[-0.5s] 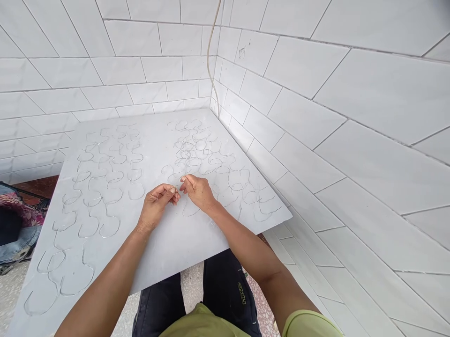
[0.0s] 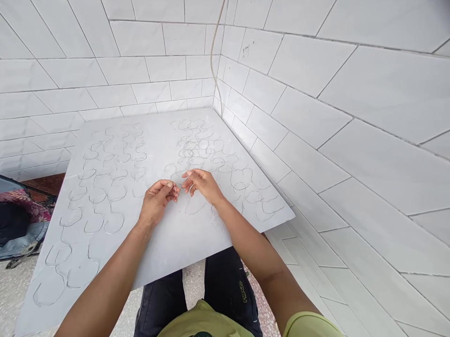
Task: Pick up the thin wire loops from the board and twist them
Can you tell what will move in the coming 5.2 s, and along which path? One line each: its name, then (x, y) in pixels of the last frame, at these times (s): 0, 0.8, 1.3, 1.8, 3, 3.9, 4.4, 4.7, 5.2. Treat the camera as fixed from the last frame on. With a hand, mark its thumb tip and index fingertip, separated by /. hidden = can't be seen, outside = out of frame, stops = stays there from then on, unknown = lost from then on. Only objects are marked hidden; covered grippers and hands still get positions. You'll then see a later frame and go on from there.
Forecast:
thin curved wire loop: (181, 185) (180, 184) (185, 185) (185, 186) (184, 177) (179, 182) (172, 179) (168, 187) (155, 212)
left hand: (172, 184)/(175, 188) (173, 185)/(175, 190) (176, 189)/(178, 193) (180, 191)/(181, 195) (173, 184)/(180, 188) (173, 184)/(179, 188) (166, 180)/(177, 188) (166, 192)/(173, 197) (151, 228)/(156, 223)
right hand: (189, 171)/(184, 178) (190, 174)/(184, 177) (192, 179)/(190, 181) (193, 178)/(191, 181) (197, 165)/(192, 172) (182, 180)/(181, 184) (181, 180)/(177, 182) (178, 184)/(175, 190) (163, 206)/(161, 210)

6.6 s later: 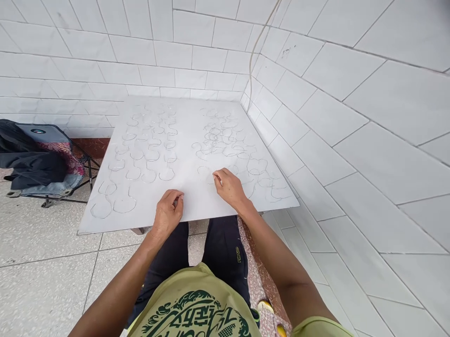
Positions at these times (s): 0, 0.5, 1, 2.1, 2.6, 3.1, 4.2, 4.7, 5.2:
thin curved wire loop: (205, 174) (206, 174) (203, 186) (211, 183) (217, 190) (213, 191) (210, 193) (213, 193) (215, 194)
left hand: (182, 198)/(186, 197) (186, 199)/(188, 199) (200, 188)/(198, 185) (215, 181)/(212, 183) (216, 190)/(218, 184) (215, 191)/(214, 188) (207, 193)/(208, 191) (211, 186)/(206, 174) (219, 193)/(216, 194)
right hand: (217, 177)/(213, 179) (215, 181)/(212, 187) (212, 193)/(206, 189) (216, 189)/(208, 195) (226, 184)/(221, 194) (218, 190)/(212, 188) (227, 188)/(217, 184) (223, 192)/(216, 197) (224, 187)/(216, 182)

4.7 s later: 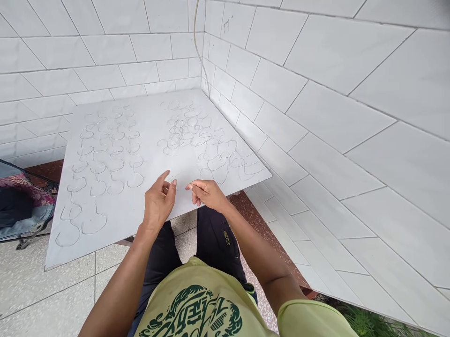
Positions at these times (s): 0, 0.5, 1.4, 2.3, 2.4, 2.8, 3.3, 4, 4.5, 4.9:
left hand: (177, 184)/(171, 172) (186, 188)/(186, 190) (181, 189)/(183, 187) (182, 190)/(181, 189) (182, 190)/(181, 190) (180, 191)/(179, 192) (180, 192)/(179, 192) (180, 193)/(180, 192) (181, 194)/(180, 194) (179, 194)/(179, 195)
right hand: (190, 186)/(186, 193) (191, 181)/(184, 178) (190, 189)/(183, 187) (188, 194)/(181, 195) (187, 195)/(180, 195) (193, 191)/(192, 197) (184, 195)/(187, 194) (188, 193)/(184, 197) (187, 197)/(180, 195) (187, 198)/(181, 196)

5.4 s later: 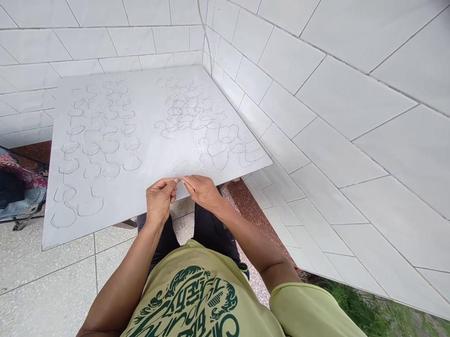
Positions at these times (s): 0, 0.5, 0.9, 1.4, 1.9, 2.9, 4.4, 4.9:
thin curved wire loop: (179, 178) (180, 178) (182, 183) (177, 197) (175, 205) (180, 198) stops
left hand: (178, 180)/(178, 183) (180, 180)/(179, 184) (182, 183)/(181, 186) (181, 192)/(178, 194) (181, 202)/(178, 202) (181, 192)/(179, 196) stops
right hand: (184, 183)/(182, 185) (186, 183)/(187, 189) (190, 175)/(181, 172) (190, 179)/(185, 183) (194, 183)/(195, 191) (187, 181)/(198, 182) (188, 179)/(184, 179) (192, 176)/(190, 182)

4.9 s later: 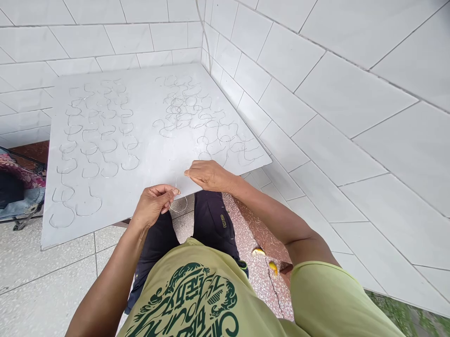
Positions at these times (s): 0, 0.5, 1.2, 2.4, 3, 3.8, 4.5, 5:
thin curved wire loop: (180, 198) (177, 193) (178, 190) (147, 184) (113, 193) (109, 197) (114, 195) (111, 193)
left hand: (179, 192)/(179, 193) (177, 187)/(176, 187) (174, 186)/(173, 184) (131, 200)/(136, 197) (128, 214)/(132, 209) (128, 215)/(134, 211) (113, 213)/(118, 206) (103, 181)/(100, 182)
right hand: (190, 175)/(188, 181) (184, 189)/(184, 193) (186, 180)/(185, 184) (163, 179)/(164, 186) (128, 185)/(126, 191) (119, 188)/(121, 191) (129, 189)/(130, 194) (122, 191)/(125, 190)

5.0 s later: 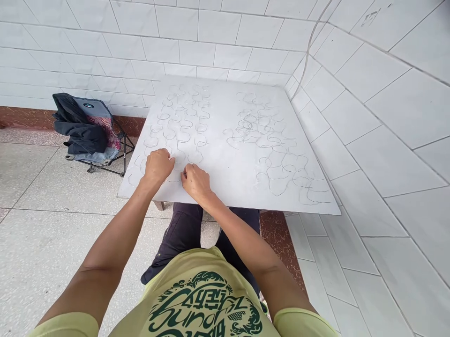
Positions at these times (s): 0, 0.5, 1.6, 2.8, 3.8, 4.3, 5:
thin curved wire loop: (269, 183) (269, 183) (269, 183) (269, 183) (269, 183) (269, 181) (253, 187)
left hand: (174, 160)/(170, 160) (172, 163)/(173, 164) (180, 160)/(180, 163) (157, 170)/(157, 171) (198, 192)/(199, 190) (199, 193)/(200, 192) (206, 194)/(207, 192)
right hand: (184, 174)/(185, 174) (186, 173)/(186, 175) (190, 173)/(184, 176) (186, 175)/(183, 179) (244, 189)/(238, 187) (278, 189)/(272, 191) (256, 206)/(257, 196)

